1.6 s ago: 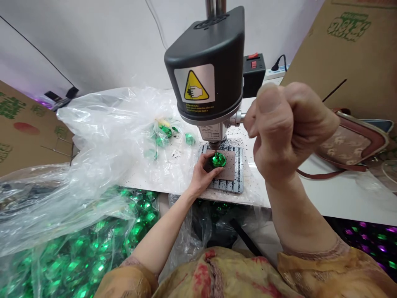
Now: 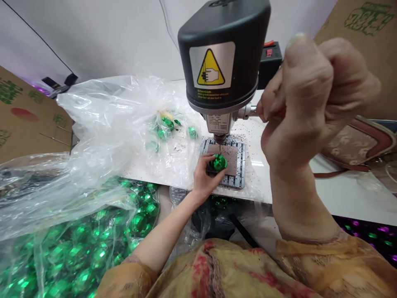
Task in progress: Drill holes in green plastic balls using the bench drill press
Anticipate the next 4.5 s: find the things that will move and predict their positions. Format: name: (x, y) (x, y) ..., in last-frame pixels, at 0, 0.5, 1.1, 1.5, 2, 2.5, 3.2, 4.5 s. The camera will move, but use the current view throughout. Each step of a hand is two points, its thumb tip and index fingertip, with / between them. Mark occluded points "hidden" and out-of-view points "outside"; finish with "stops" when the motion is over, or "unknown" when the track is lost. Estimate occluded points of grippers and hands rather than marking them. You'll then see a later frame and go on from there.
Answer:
green faceted plastic ball: (192, 132) (192, 132) (186, 131) (210, 165) (219, 151) (222, 152) stops
drill press feed lever: (257, 111) (257, 110) (258, 106) (261, 107) (270, 103) (271, 101) (264, 105) (261, 116)
left hand: (226, 173)/(217, 160) (217, 214)/(224, 214) (194, 133)/(188, 126) (205, 169)/(199, 150) (218, 158)/(212, 144) (221, 160)/(216, 146) (227, 162)/(218, 149) (227, 162)/(218, 149)

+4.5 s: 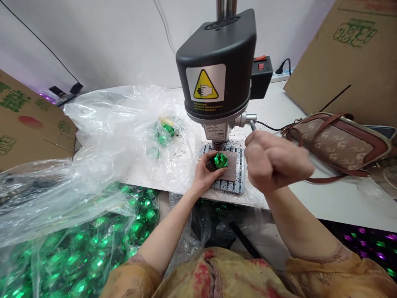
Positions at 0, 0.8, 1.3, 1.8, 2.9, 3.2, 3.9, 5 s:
green faceted plastic ball: (220, 161) (223, 218) hidden hidden hidden hidden hidden hidden
green faceted plastic ball: (168, 129) (168, 129) hidden hidden (215, 155) (218, 159) stops
drill press feed lever: (253, 127) (247, 121) (246, 119) (249, 117) (259, 116) (258, 116) (257, 120) (251, 131)
left hand: (226, 167)/(217, 155) (227, 215)/(228, 202) (174, 137)/(177, 132) (174, 132)/(171, 125) (220, 162)/(211, 151) (222, 166)/(215, 152) (225, 167)/(217, 155) (225, 167)/(217, 155)
right hand: (248, 142)/(270, 167) (275, 67)/(280, 120) (270, 81)/(284, 125) (273, 82)/(285, 127) (279, 87)/(283, 135) (273, 87)/(289, 134) (258, 126)/(273, 159) (246, 154)/(264, 175)

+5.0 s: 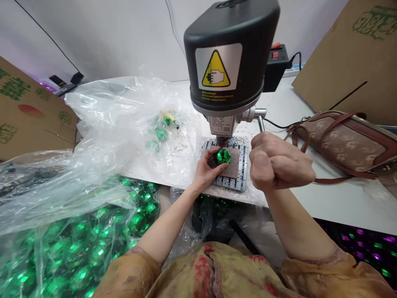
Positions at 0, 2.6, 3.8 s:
green faceted plastic ball: (167, 120) hidden (218, 156)
drill press feed lever: (261, 125) (258, 106) (269, 115)
right hand: (255, 149)/(272, 173) (304, 49)/(296, 109) (310, 54)/(291, 118)

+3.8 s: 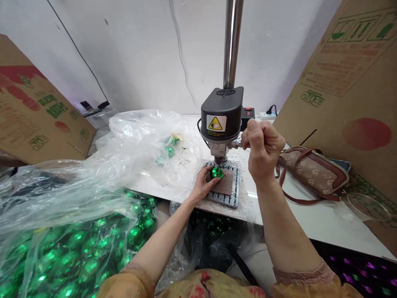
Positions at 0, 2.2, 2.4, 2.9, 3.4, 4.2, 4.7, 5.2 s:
green faceted plastic ball: (216, 173) (216, 174) (217, 202) hidden hidden hidden hidden hidden
green faceted plastic ball: (176, 142) (176, 142) (176, 142) (176, 142) (182, 146) (191, 153) (212, 166) (219, 167)
drill press feed lever: (241, 143) (234, 145) (234, 146) (233, 143) (234, 139) (234, 140) (238, 141) (239, 141)
left hand: (220, 178)/(215, 166) (222, 181)/(215, 172) (228, 216)/(225, 202) (194, 185)/(199, 186) (181, 147)/(177, 139) (189, 153)/(194, 152) (214, 173)/(205, 169) (221, 180)/(216, 168)

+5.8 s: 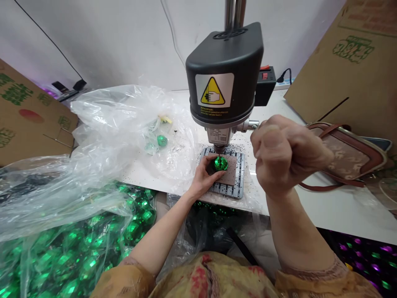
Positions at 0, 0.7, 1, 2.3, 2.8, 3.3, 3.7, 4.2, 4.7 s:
green faceted plastic ball: (162, 141) (162, 141) (162, 141) (162, 141) (166, 147) (170, 151) (193, 155) (214, 159) (221, 166)
left hand: (225, 171)/(218, 157) (225, 171)/(218, 157) (225, 172)/(218, 157) (171, 144)/(176, 140) (169, 139)/(165, 141) (176, 152)/(173, 144) (191, 147)/(197, 144) (216, 163)/(213, 150) (224, 173)/(219, 157)
right hand: (268, 130)/(276, 162) (247, 155)/(266, 175) (246, 158)/(266, 179) (304, 54)/(280, 120) unknown

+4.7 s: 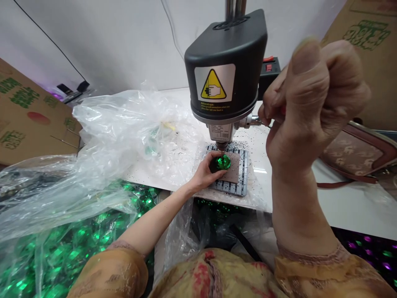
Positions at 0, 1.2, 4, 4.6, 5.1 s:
green faceted plastic ball: hidden hidden hidden (202, 161) (216, 160)

